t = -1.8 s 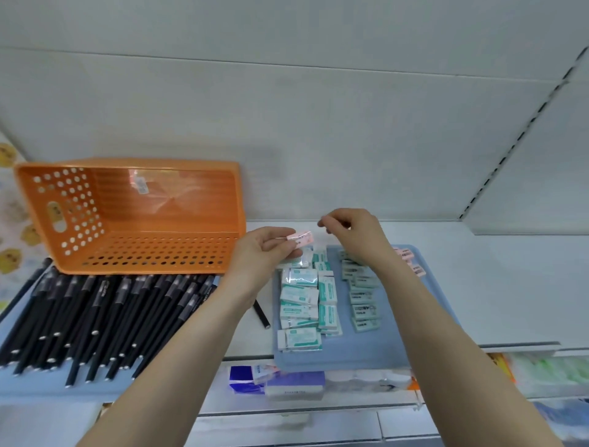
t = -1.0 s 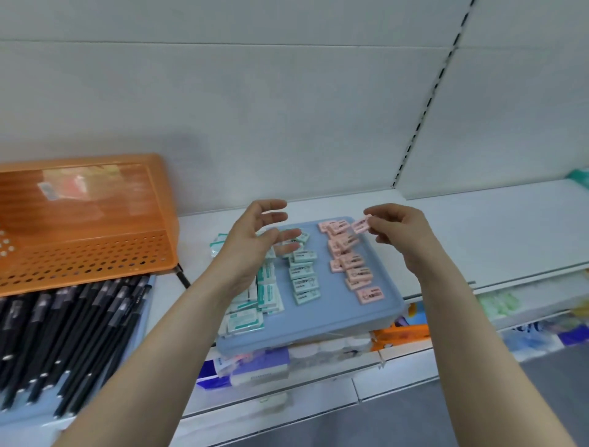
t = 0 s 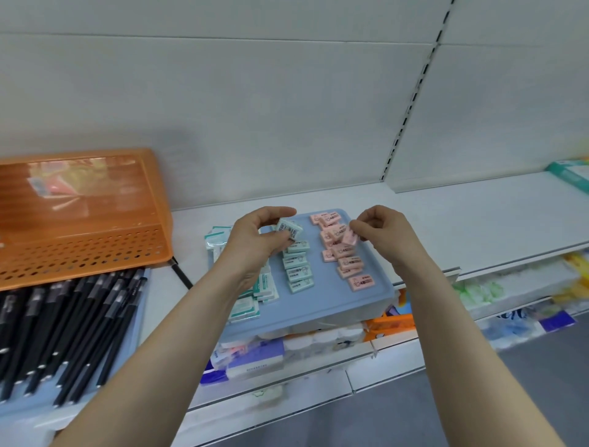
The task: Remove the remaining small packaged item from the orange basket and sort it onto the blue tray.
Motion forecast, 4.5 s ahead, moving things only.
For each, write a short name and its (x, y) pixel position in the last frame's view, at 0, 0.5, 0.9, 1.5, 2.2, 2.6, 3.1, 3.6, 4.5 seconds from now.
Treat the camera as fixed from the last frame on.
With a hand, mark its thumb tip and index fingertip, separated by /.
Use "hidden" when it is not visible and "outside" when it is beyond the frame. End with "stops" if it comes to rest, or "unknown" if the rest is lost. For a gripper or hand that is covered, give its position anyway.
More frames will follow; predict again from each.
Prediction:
small green packaged eraser: (290, 229) (291, 230) (301, 233) (305, 250) hidden hidden hidden hidden hidden
black pen: (181, 274) (181, 274) (181, 274) (181, 274) (181, 274) (123, 280) (31, 365) outside hidden
left hand: (289, 234)/(295, 213) (287, 240)/(285, 230) (245, 238)/(259, 220) (257, 259)/(251, 232) (191, 254)/(191, 232) (88, 275)/(99, 257) (47, 293)/(66, 270) outside outside
right hand: (352, 222)/(357, 225) (325, 215)/(323, 229) (315, 235)/(311, 224) (318, 242)/(312, 234) (269, 227)/(260, 223) (183, 277)/(173, 269) (107, 329)/(109, 308) (61, 293)/(50, 287) (137, 283)/(124, 279)

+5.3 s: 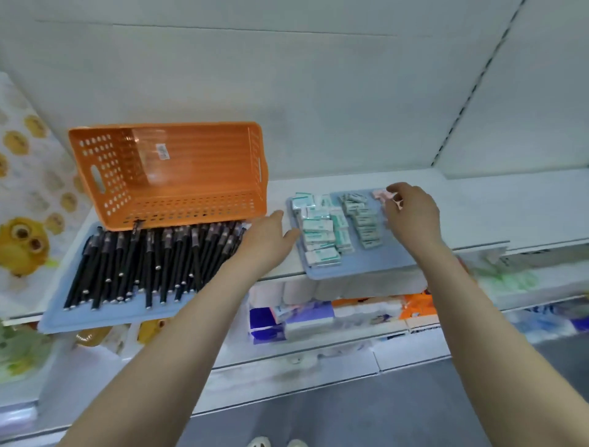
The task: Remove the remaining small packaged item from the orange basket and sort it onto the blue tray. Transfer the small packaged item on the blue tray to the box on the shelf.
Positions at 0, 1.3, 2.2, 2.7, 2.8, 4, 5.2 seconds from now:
blue tray of erasers: (361, 231) (359, 232) (380, 292) (417, 361) (438, 365) outside outside
left hand: (296, 227)/(280, 213) (306, 205)/(307, 217) (313, 248)/(322, 248) (353, 295)/(361, 299) (372, 299)/(381, 297) (534, 203)/(533, 210) outside
right hand: (392, 198)/(391, 189) (440, 231)/(436, 234) (491, 321)/(483, 317) (561, 437)/(545, 424) (588, 446)/(567, 430) outside outside

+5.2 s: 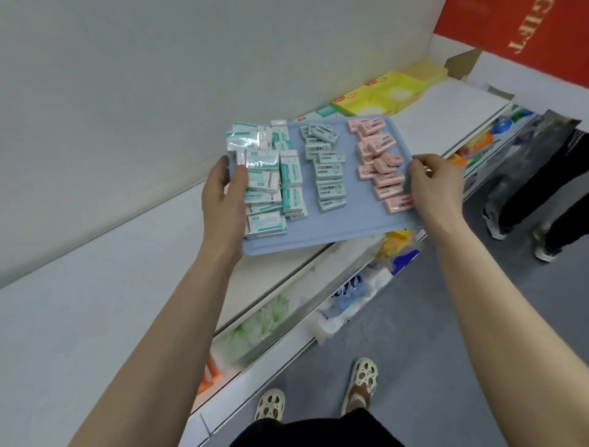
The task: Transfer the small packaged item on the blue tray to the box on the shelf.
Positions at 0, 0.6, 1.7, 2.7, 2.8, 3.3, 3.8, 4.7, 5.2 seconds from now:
blue tray of erasers: (324, 182) (396, 121) (501, 111) (472, 112) (474, 111) (476, 111) (476, 111) hidden hidden
left hand: (245, 168)/(252, 166) (338, 116)/(338, 110) (461, 118)/(457, 111) (429, 119)/(428, 126) (432, 116)/(431, 122) (438, 108)/(417, 105) (410, 205)/(396, 198) outside unknown
right hand: (417, 159)/(409, 157) (450, 98)/(439, 101) (519, 90)/(508, 92) (495, 96)/(487, 99) (496, 96)/(487, 98) (470, 66)/(455, 62) (413, 136)/(396, 140) outside outside

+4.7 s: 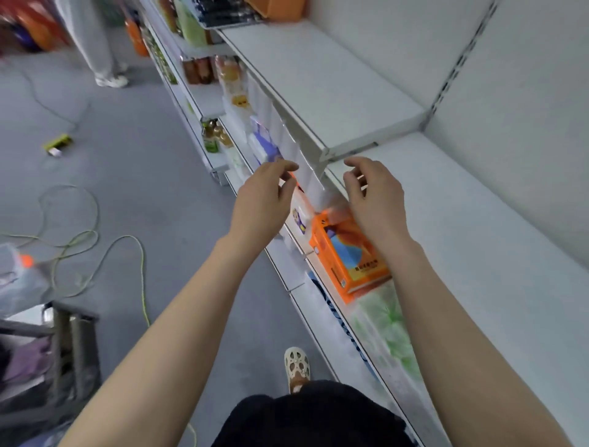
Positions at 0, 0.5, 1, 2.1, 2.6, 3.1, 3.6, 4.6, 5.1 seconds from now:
blue tray of black pens: (221, 13) (221, 13) (221, 13) (218, 16) (203, 19) (185, 28) (170, 37) (208, 103) (276, 151)
left hand: (289, 178)/(296, 166) (219, 72)/(226, 66) (199, 11)/(204, 0) outside outside (181, 4)/outside (174, 10)/(190, 5) (231, 65)/(254, 60) (304, 102)/(333, 97)
right hand: (353, 175)/(346, 164) (273, 74)/(273, 68) (247, 25)/(251, 22) (244, 23)/(249, 31) (229, 23)/(238, 31) (197, 40)/(209, 42) (165, 55)/(184, 62) (171, 140)/(185, 158) (244, 205)/(264, 230)

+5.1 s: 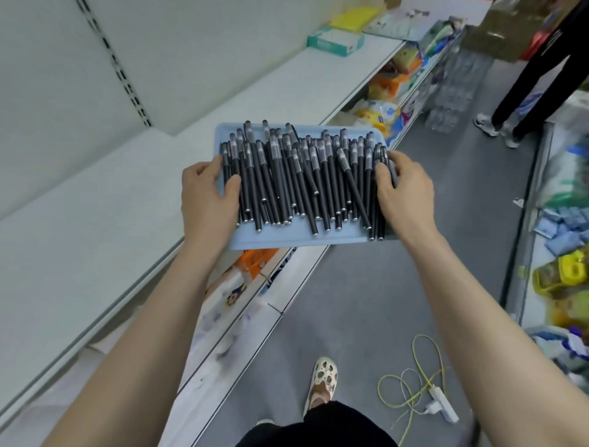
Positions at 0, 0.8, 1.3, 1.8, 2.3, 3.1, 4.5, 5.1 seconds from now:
blue tray of black pens: (302, 185) (328, 110) (329, 89) (324, 77) (308, 75) (269, 140) (255, 161) (255, 161)
black pen: hidden hidden hidden hidden hidden hidden (333, 32) (318, 54)
left hand: (231, 173)/(215, 151) (306, 75)/(292, 85) (328, 42)/(311, 41) (339, 28)/(322, 25) (337, 17)/(319, 21) (347, 67)/(338, 84) (339, 40)/(328, 33) (317, 55)/(315, 52)
right hand: (384, 164)/(387, 152) (403, 53)/(405, 48) (401, 25)/(401, 23) (397, 4)/(393, 3) outside (332, 29)/(321, 33) (346, 18)/(336, 13) (350, 28)/(340, 26)

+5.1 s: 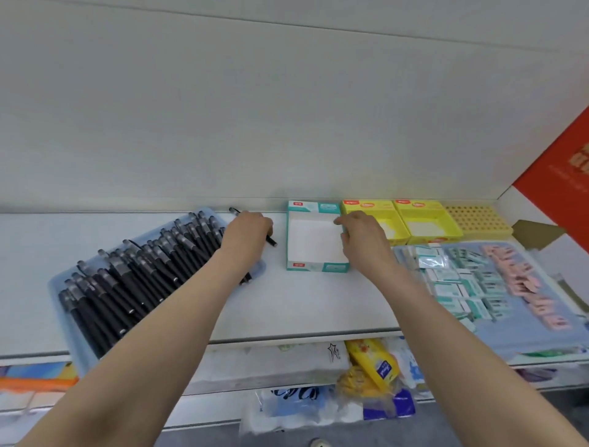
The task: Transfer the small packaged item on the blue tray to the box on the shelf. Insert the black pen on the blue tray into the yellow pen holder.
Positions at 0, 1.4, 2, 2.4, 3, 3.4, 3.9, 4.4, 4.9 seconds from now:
yellow pen holder: (477, 221) (477, 221) (467, 221) (484, 202) (345, 228) (302, 301) (282, 299) (291, 302) (291, 302)
bunch of black pens: hidden hidden hidden hidden hidden hidden (213, 239) (213, 239) (198, 228)
left hand: (250, 235)/(266, 228) (407, 223)/(416, 213) (460, 226)/(460, 217) (444, 221)/(447, 206) (272, 253)/(278, 235) (226, 299)/(234, 277) (212, 306)/(224, 278) (157, 264)/(148, 260) (151, 267)/(146, 253)
right hand: (347, 233)/(338, 219) (484, 223)/(485, 207) (495, 210)/(502, 205) (509, 180)/(516, 165) (382, 215)/(384, 196) (335, 286)/(332, 269) (272, 305)/(286, 272) (184, 259)/(218, 255) (209, 254)/(217, 232)

